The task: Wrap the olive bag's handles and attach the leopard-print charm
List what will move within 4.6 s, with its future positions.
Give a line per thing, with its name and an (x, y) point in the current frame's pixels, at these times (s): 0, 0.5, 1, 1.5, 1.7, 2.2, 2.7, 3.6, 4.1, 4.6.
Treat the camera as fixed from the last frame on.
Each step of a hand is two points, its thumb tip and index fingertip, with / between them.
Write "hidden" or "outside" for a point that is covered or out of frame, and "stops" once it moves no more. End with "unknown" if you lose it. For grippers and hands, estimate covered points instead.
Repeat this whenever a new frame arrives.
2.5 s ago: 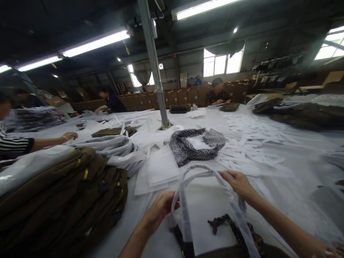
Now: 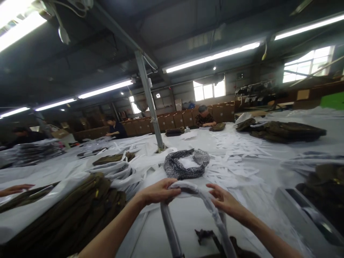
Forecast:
olive bag with white-wrapped handles: (207, 244) (208, 242) (218, 251) outside outside (229, 236) (228, 234) (230, 236) (221, 231) (214, 233)
white tie strip: hidden hidden hidden hidden hidden (224, 193) (226, 184) (232, 188) (230, 178) hidden
left hand: (181, 193)/(180, 195) (186, 210)/(186, 208) (186, 192)/(191, 185) (192, 187)/(190, 203) (186, 186)/(184, 199) (189, 190)/(187, 205) (189, 190)/(186, 205) (190, 192)/(187, 205) (188, 191)/(185, 205) (186, 194)/(184, 207)
right hand: (209, 202)/(205, 190) (198, 196)/(198, 195) (195, 196)/(193, 194) (205, 198)/(199, 191) (225, 180)/(223, 178) (225, 196)/(225, 195) (233, 191)/(228, 190) (239, 199)/(243, 208) (231, 180)/(228, 179) unknown

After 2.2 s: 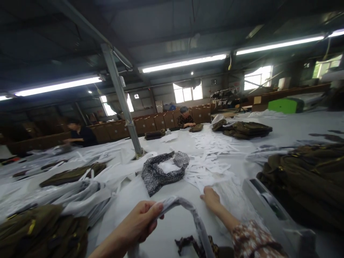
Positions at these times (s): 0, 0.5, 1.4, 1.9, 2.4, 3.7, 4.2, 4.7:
olive bag with white-wrapped handles: (204, 244) (204, 241) (206, 242) (198, 239) (191, 244) outside outside (189, 250)
white tie strip: (203, 192) (204, 183) (209, 187) (207, 178) hidden hidden hidden (169, 245)
left hand: (164, 201)/(162, 218) (164, 202)/(162, 218) (165, 203)/(163, 218) (163, 202)/(161, 218) (162, 206)/(159, 221) (157, 212)/(157, 228) (156, 216)/(154, 234) (161, 222)/(160, 239)
right hand: (204, 196)/(204, 194) (210, 190)/(206, 189) (215, 197)/(219, 205) (208, 180)/(205, 179) unknown

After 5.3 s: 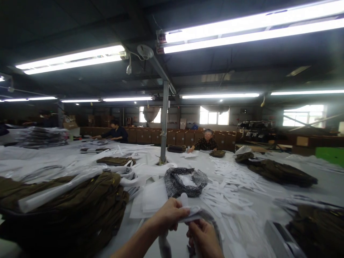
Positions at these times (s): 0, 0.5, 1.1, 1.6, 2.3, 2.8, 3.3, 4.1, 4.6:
olive bag with white-wrapped handles: (167, 244) (168, 248) (171, 243) (180, 230) (181, 228) (182, 222) (182, 227) outside outside
white tie strip: (185, 204) (188, 202) (185, 197) (186, 194) (187, 193) (189, 192) (191, 196) (186, 181) (186, 193)
left hand: (192, 209)/(185, 220) (193, 211)/(192, 218) (186, 193)/(185, 196) (191, 189)/(190, 193) (195, 187)/(191, 191) (198, 184)/(193, 191) unknown
right hand: (188, 220)/(188, 227) (195, 211)/(194, 218) (190, 195)/(188, 201) (190, 189)/(191, 200) (195, 190)/(193, 198) (195, 190)/(193, 198) (196, 191)/(195, 191) (192, 202)/(186, 197) (212, 224)/(212, 214)

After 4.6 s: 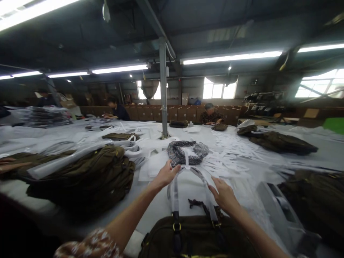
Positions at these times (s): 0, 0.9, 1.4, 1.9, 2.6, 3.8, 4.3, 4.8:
olive bag with white-wrapped handles: (193, 238) (192, 217) (195, 208) (196, 213) (189, 232) hidden hidden hidden
small translucent wrapping piece: hidden hidden hidden hidden hidden (228, 191) (233, 194) (200, 189)
left hand: (180, 165)/(172, 161) (179, 172)/(174, 171) (192, 167)/(191, 168) (194, 170)/(193, 163) (146, 208)/(148, 210) unknown
right hand: (211, 185)/(211, 177) (206, 200)/(213, 199) (207, 203)/(212, 193) (208, 207)/(208, 196) (208, 202)/(210, 194) (227, 194)/(225, 193) (231, 202)/(228, 199) (198, 190)/(197, 195)

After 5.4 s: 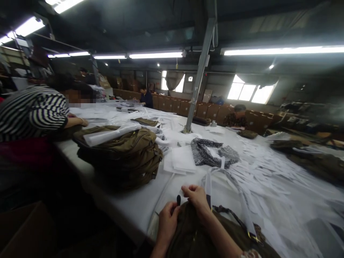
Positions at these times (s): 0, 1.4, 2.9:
olive bag with white-wrapped handles: (215, 237) (205, 237) (204, 240)
small translucent wrapping piece: (182, 191) (176, 201) (177, 202)
left hand: (179, 206)/(180, 207) (176, 205)/(173, 202) (177, 206)/(178, 203)
right hand: (184, 186)/(185, 194) (179, 200)/(176, 193) (181, 205)/(181, 209)

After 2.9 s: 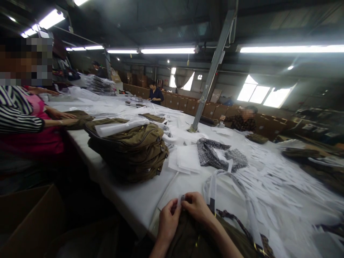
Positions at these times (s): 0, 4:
olive bag with white-wrapped handles: (207, 242) outside
small translucent wrapping piece: (181, 201) (189, 203)
right hand: (185, 203)/(185, 208) outside

